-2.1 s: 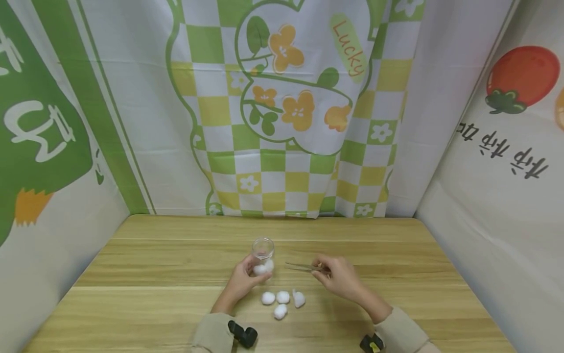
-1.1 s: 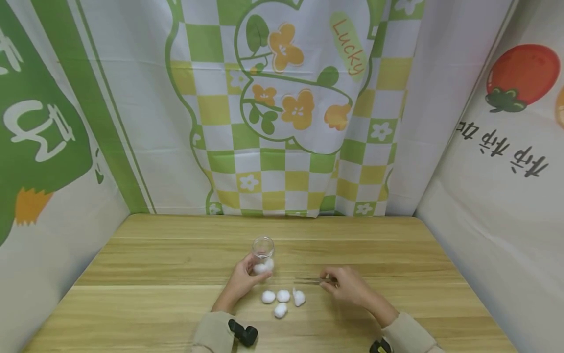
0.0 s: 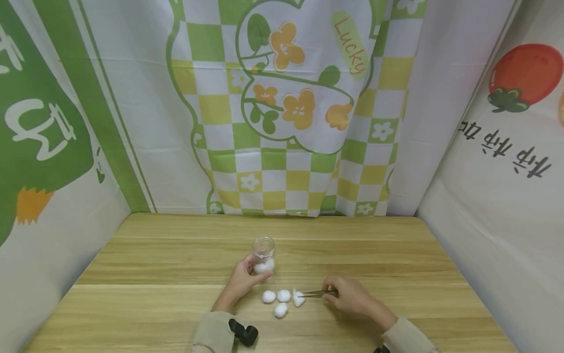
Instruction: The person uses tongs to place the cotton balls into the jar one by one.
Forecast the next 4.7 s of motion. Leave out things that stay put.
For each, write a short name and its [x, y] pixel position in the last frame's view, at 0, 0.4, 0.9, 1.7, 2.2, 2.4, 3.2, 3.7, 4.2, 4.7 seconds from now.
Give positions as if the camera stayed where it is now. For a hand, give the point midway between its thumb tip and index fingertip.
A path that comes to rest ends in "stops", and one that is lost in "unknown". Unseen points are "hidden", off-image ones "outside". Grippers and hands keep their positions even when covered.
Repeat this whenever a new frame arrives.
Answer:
metal tweezers: [318, 293] [317, 293] [318, 290] [316, 282] [316, 276] [316, 274] [312, 265] [307, 259] [302, 250] [296, 246]
white cotton ball with a tuft: [299, 298] [299, 298] [299, 295] [297, 286] [296, 279] [295, 277] [291, 266] [286, 258] [280, 249] [275, 245]
right hand: [315, 293] [314, 293] [316, 290] [315, 281] [313, 276] [313, 274] [309, 268] [305, 261] [300, 253] [294, 248]

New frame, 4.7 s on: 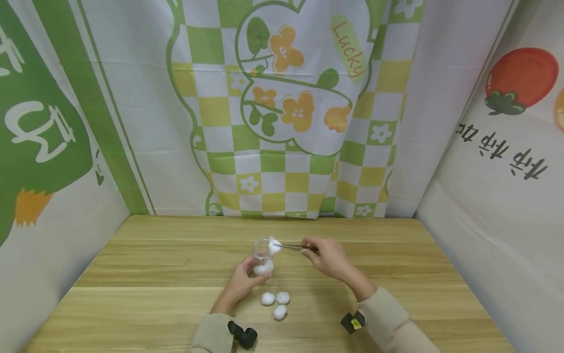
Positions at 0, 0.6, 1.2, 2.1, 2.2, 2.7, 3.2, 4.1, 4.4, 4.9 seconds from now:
metal tweezers: [295, 247] [290, 244] [288, 246] [294, 249] [295, 249] [297, 257] [298, 264] [299, 273] [299, 277] [300, 281]
white cotton ball with a tuft: [274, 246] [269, 242] [267, 245] [267, 264] stops
right hand: [293, 249] [288, 247] [285, 248] [293, 252] [294, 253] [295, 260] [296, 266] [298, 273] [297, 277] [298, 281]

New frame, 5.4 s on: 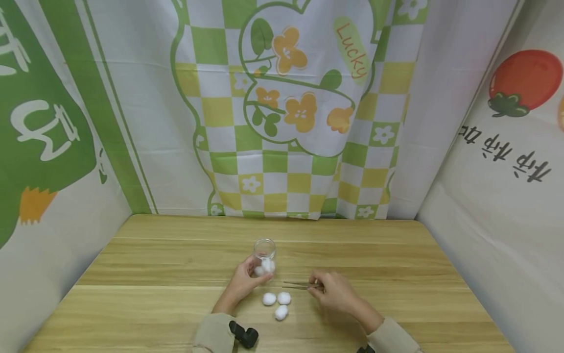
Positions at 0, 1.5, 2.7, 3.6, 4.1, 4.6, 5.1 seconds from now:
metal tweezers: [303, 285] [301, 295] [301, 293] [303, 286] [303, 282] [302, 276] [302, 271]
round white cotton ball: [284, 298] [284, 298] [283, 295] [284, 289] [284, 283] [283, 277] [281, 272]
right hand: [302, 285] [301, 295] [300, 293] [301, 286] [302, 283] [302, 277] [300, 273]

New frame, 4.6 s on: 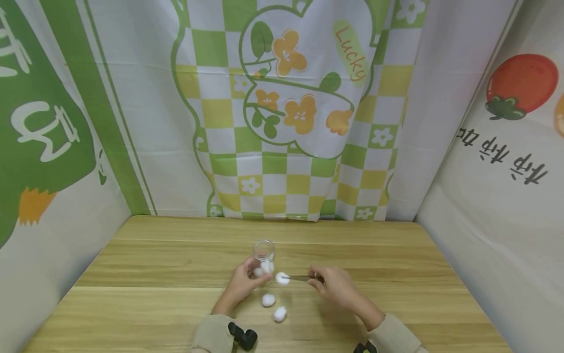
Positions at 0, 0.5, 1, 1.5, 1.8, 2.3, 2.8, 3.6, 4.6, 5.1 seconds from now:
metal tweezers: [301, 277] [301, 273] [298, 265] [296, 258] [295, 255] [291, 252] [289, 249] [286, 249] [290, 254] [293, 258]
round white cotton ball: [282, 278] [281, 274] [279, 265] [275, 258] [274, 254] [270, 250] [269, 247] [269, 262] stops
right hand: [301, 279] [299, 274] [298, 268] [295, 262] [293, 259] [290, 254] [288, 253] [286, 251] [290, 257] [292, 261]

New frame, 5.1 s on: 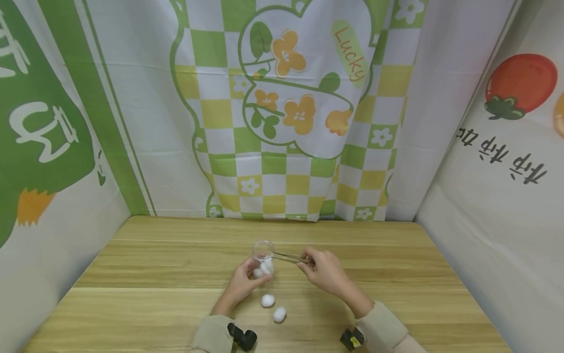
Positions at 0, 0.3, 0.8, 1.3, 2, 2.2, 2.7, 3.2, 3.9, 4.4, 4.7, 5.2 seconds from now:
metal tweezers: [293, 258] [294, 261] [295, 268] [294, 276] [290, 285] [289, 288] [287, 291] [285, 294] [284, 297] [285, 294] [287, 293] [288, 289]
right hand: [291, 261] [293, 264] [294, 270] [293, 276] [290, 285] [289, 288] [287, 291] [286, 294] [286, 297] [286, 294] [287, 293] [288, 289]

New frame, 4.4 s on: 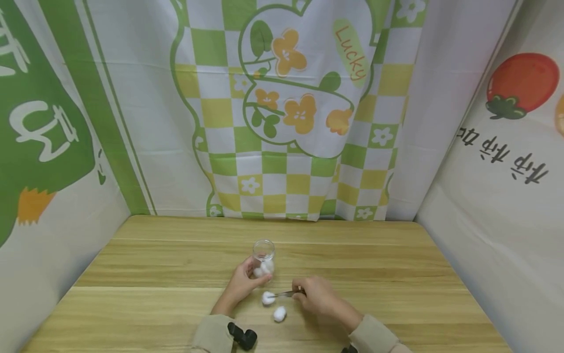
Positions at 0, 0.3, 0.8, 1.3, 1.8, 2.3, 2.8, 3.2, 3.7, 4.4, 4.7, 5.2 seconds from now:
metal tweezers: [285, 293] [287, 292] [288, 289] [288, 286] [288, 280] [289, 275] [290, 267] [288, 259] [286, 252] stops
round white cotton ball: [268, 298] [269, 297] [269, 293] [268, 289] [268, 283] [268, 277] [268, 268] [267, 259] [265, 250] [264, 264] stops
right hand: [287, 294] [287, 292] [288, 289] [288, 285] [288, 280] [289, 275] [290, 269] [287, 262] [286, 255] stops

